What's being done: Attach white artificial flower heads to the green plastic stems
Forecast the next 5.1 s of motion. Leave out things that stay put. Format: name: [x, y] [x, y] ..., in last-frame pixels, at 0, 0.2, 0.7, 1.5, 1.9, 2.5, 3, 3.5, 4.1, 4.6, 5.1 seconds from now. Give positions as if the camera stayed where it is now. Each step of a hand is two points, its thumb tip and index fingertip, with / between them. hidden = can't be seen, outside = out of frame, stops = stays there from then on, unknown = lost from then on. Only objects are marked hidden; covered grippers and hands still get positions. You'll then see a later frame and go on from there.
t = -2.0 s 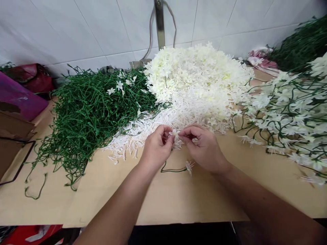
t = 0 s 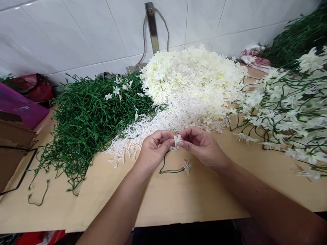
green plastic stem with white blossom: [170, 171] [170, 171] [169, 172] [162, 171] [166, 168] [166, 167] [166, 168] [164, 168] [163, 175] [161, 176] [164, 172]
white artificial flower head: [177, 140] [178, 139] [185, 137] [178, 146] [178, 144] [178, 145] [177, 146] [178, 145] [178, 152] [178, 153] [176, 149]
left hand: [177, 140]/[175, 138] [179, 140]/[174, 138] [171, 147]/[170, 149] [173, 148]/[173, 149] [175, 146]/[174, 146] [176, 143]/[175, 143] [175, 146]/[175, 145] [175, 141]/[174, 147] [178, 148]/[174, 153] [178, 148]/[174, 153] [179, 144]/[174, 149]
right hand: [177, 143]/[181, 139] [177, 142]/[182, 141] [185, 138]/[188, 138] [178, 146]/[182, 149] [176, 147]/[182, 147] [178, 146]/[182, 147] [176, 148]/[181, 149] [176, 146]/[177, 146] [176, 154]/[181, 152] [176, 155]/[182, 153] [172, 153]/[180, 150]

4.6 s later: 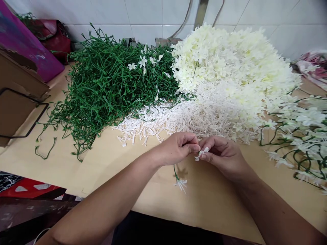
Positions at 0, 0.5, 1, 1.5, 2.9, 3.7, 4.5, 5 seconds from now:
green plastic stem with white blossom: [175, 171] [180, 169] [185, 168] [186, 168] [194, 164] [193, 162] [192, 157] [194, 155]
white artificial flower head: [202, 154] [200, 148] [209, 141] [207, 140] [209, 143] [205, 149] [203, 145] [202, 146]
left hand: [201, 148]/[195, 152] [204, 144]/[196, 148] [212, 136]/[202, 146] [203, 139]/[198, 150] [214, 141]/[200, 148] [208, 142]/[195, 150] [205, 141]/[194, 151] [204, 141]/[193, 150]
right hand: [199, 155]/[206, 155] [197, 152]/[203, 151] [207, 138]/[207, 142] [208, 139]/[212, 143] [209, 146]/[215, 148] [206, 152]/[212, 154] [202, 147]/[206, 147] [198, 149]/[207, 148]

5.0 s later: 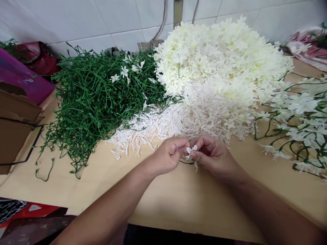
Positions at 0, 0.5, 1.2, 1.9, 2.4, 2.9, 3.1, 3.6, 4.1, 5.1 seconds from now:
green plastic stem with white blossom: [184, 162] [178, 173] [181, 168] hidden hidden hidden hidden hidden hidden hidden
white artificial flower head: hidden hidden hidden hidden hidden hidden [236, 107] [222, 110] [231, 117] [202, 124]
left hand: [193, 147]/[184, 157] [194, 146]/[189, 158] [190, 148]/[181, 157] [189, 140]/[189, 149] [189, 142]/[189, 151] [186, 141]/[187, 149] [184, 139]/[186, 146] [182, 136]/[184, 141] [218, 124]/[216, 126] [211, 126]/[198, 122]
right hand: [187, 157]/[197, 153] [197, 150]/[200, 150] [185, 155]/[194, 152] unknown

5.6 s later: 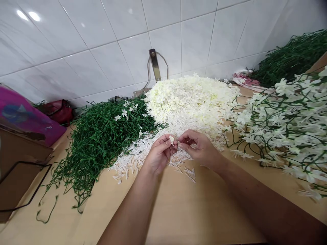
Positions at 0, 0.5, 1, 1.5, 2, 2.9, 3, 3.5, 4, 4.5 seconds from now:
white artificial flower head: [172, 140] [178, 141] [178, 140] [176, 140] [162, 135] [166, 137] [167, 138] [171, 139] [175, 143] [177, 143]
left hand: [176, 141]/[172, 138] [182, 140]/[177, 143] [178, 139]/[176, 141] [182, 141]/[175, 141] [166, 135]/[163, 134] [168, 139]/[168, 138] [168, 140]/[168, 139] [171, 142]/[172, 140] [175, 144]/[177, 143] [177, 144]/[179, 141]
right hand: [179, 144]/[179, 144] [178, 142]/[183, 145] [179, 139]/[183, 144] [180, 142]/[182, 145] [185, 156]/[180, 153] [174, 162]/[174, 158] [174, 160]/[175, 159] [180, 147]/[178, 147] [182, 144]/[180, 145] [183, 144]/[181, 146]

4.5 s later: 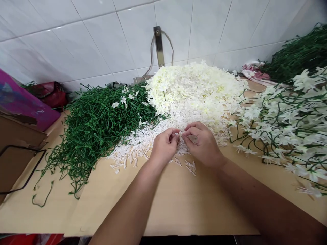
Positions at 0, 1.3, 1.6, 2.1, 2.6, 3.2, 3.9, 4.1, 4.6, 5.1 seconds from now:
white artificial flower head: [179, 135] [182, 134] [181, 134] [181, 134] [183, 132] [183, 133] [186, 130] [187, 131] [187, 133] [180, 141]
green plastic stem: hidden hidden hidden hidden hidden hidden [125, 130] [119, 119] [150, 126] [171, 146]
left hand: [179, 136]/[181, 133] [179, 135]/[181, 131] [177, 135]/[176, 137] [178, 135]/[177, 138] [181, 133]/[180, 133] [181, 133]/[180, 135] [124, 131]/[126, 130] [120, 118]/[120, 115] [152, 124]/[149, 122] [177, 140]/[175, 139]
right hand: [186, 136]/[184, 138] [187, 134]/[185, 135] [186, 134]/[185, 135] [185, 136]/[184, 137] [185, 132]/[186, 133] [181, 135]/[185, 133] [182, 134]/[187, 132] [183, 134]/[187, 132] [184, 135]/[187, 134] [179, 144]/[181, 143]

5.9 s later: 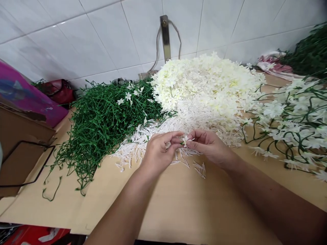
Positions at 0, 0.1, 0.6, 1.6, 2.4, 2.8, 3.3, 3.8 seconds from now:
white artificial flower head: [185, 140] [185, 141] [182, 145] [185, 143] [183, 146] [185, 150] [184, 144] [187, 149]
green plastic stem: [177, 143] [177, 144] [176, 146] [180, 144] [181, 149] [181, 151] [179, 145] [169, 140]
left hand: [180, 143]/[186, 134] [179, 144]/[186, 135] [176, 146]/[187, 136] [180, 139]/[180, 145] [181, 141]/[178, 147] [183, 144]/[178, 151] [181, 139]/[179, 145] [161, 126]/[160, 133]
right hand: [185, 143]/[189, 144] [184, 144]/[189, 144] [181, 148]/[185, 147] [183, 145]/[187, 144] [182, 148]/[186, 150] [185, 150]/[188, 153] [185, 145]/[187, 147] [189, 149]/[182, 152]

